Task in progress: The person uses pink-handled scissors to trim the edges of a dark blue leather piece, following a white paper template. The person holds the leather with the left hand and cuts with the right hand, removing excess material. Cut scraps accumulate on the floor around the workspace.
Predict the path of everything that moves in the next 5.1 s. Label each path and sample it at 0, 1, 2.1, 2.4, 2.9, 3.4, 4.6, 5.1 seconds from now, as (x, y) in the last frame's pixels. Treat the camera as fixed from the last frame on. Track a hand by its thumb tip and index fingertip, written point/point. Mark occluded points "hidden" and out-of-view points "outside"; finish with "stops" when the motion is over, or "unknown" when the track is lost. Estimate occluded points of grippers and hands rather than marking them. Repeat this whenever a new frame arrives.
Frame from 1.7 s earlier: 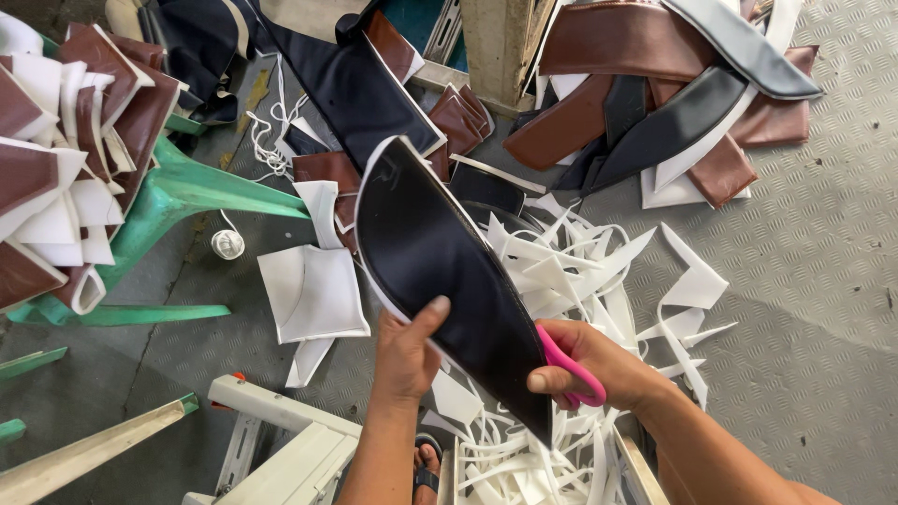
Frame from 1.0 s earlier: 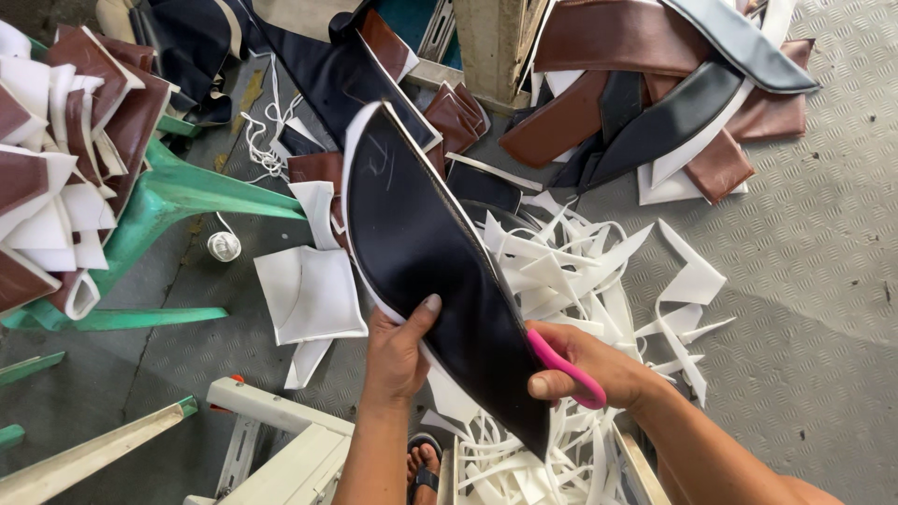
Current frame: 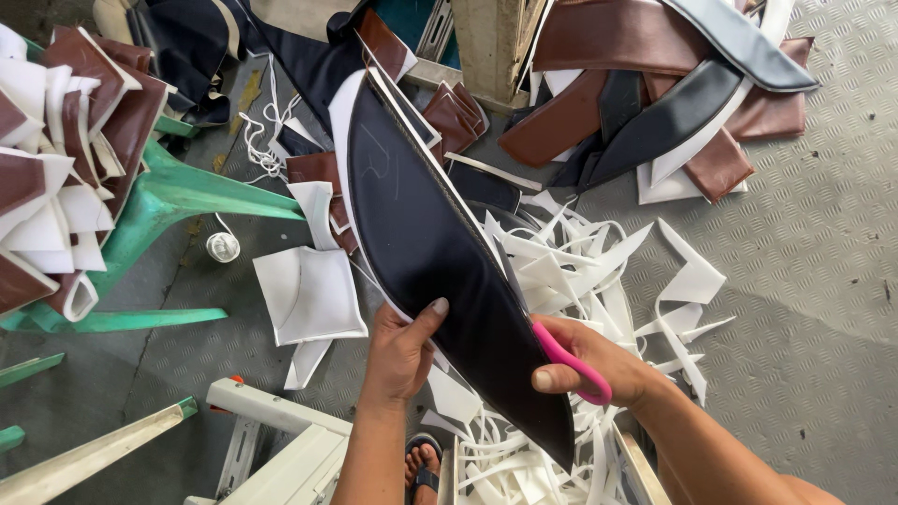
dark blue leather piece with white backing: (442, 269) (459, 284) (474, 300) (483, 303) (496, 304) (501, 314) (508, 338) (514, 353)
pink-handled scissors: (547, 341) (549, 341) (544, 341) (546, 333) (550, 322) (556, 312) (575, 291) (602, 272)
left hand: (443, 305)/(440, 277) (452, 311)/(454, 287) (462, 303)/(449, 262) (474, 317)/(468, 273) (490, 332)/(490, 286) (495, 346)/(502, 301) (489, 377)/(511, 336) (486, 381)/(503, 373)
right hand: (537, 383)/(495, 340) (541, 384)/(500, 344) (520, 376)/(494, 345) (533, 369)/(497, 333) (537, 355)/(510, 321) (539, 341)/(519, 316) (564, 324)/(554, 315) (569, 308)/(558, 277)

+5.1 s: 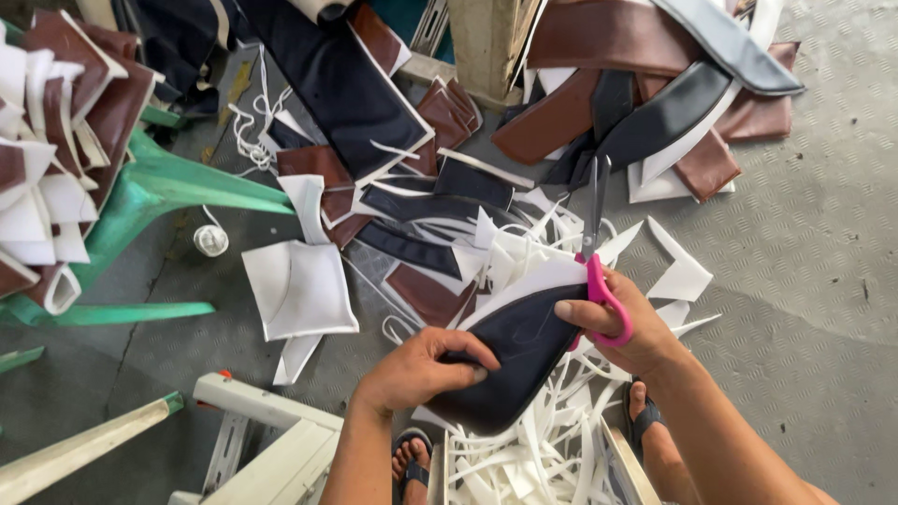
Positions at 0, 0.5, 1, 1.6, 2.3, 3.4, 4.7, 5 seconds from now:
dark blue leather piece with white backing: (508, 351) (515, 295) (388, 273) (391, 267) (392, 270) (434, 281) (446, 300) (419, 285)
pink-handled scissors: (595, 269) (567, 294) (505, 355) (499, 364) (502, 365) (511, 355) (522, 352) (515, 357)
left hand: (480, 379)/(496, 370) (509, 326)/(541, 311) (397, 282)/(382, 255) (417, 282)/(403, 265) (417, 285)/(404, 265) (459, 307)/(455, 277) (412, 291)/(445, 272) (438, 295)/(433, 267)
right hand: (563, 305)/(551, 275) (530, 315)/(523, 288) (504, 399)/(490, 379) (490, 409)/(488, 388) (490, 410)/(494, 394) (504, 393)/(500, 382) (524, 388)/(511, 383) (525, 392)/(512, 388)

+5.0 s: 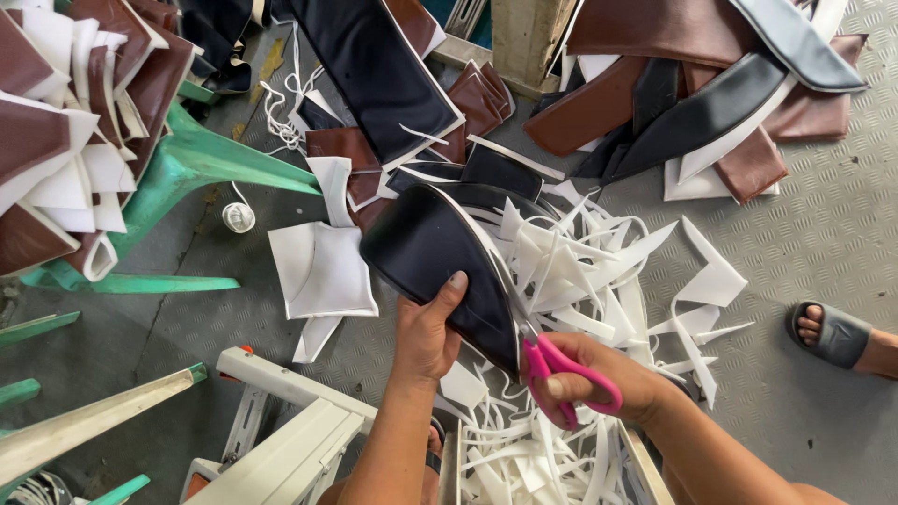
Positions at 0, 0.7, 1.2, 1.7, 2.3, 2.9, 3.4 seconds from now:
dark blue leather piece with white backing: (443, 269) (462, 271) (476, 286) (440, 244) (467, 269) (467, 293) (464, 269)
pink-handled scissors: (539, 348) (548, 335) (555, 329) (548, 337) (559, 330) (559, 342) (564, 335)
left hand: (463, 281)/(458, 252) (490, 296)/(485, 267) (478, 298)/(487, 273) (470, 288)/(459, 256) (488, 301)/(485, 274) (430, 270)/(465, 261) (482, 304)/(485, 275)
right hand: (548, 384)/(533, 379) (543, 370)/(536, 362) (550, 368)/(540, 356) (551, 379)/(529, 363) (551, 365)/(532, 347) (565, 389)/(546, 372) (553, 373)/(523, 343)

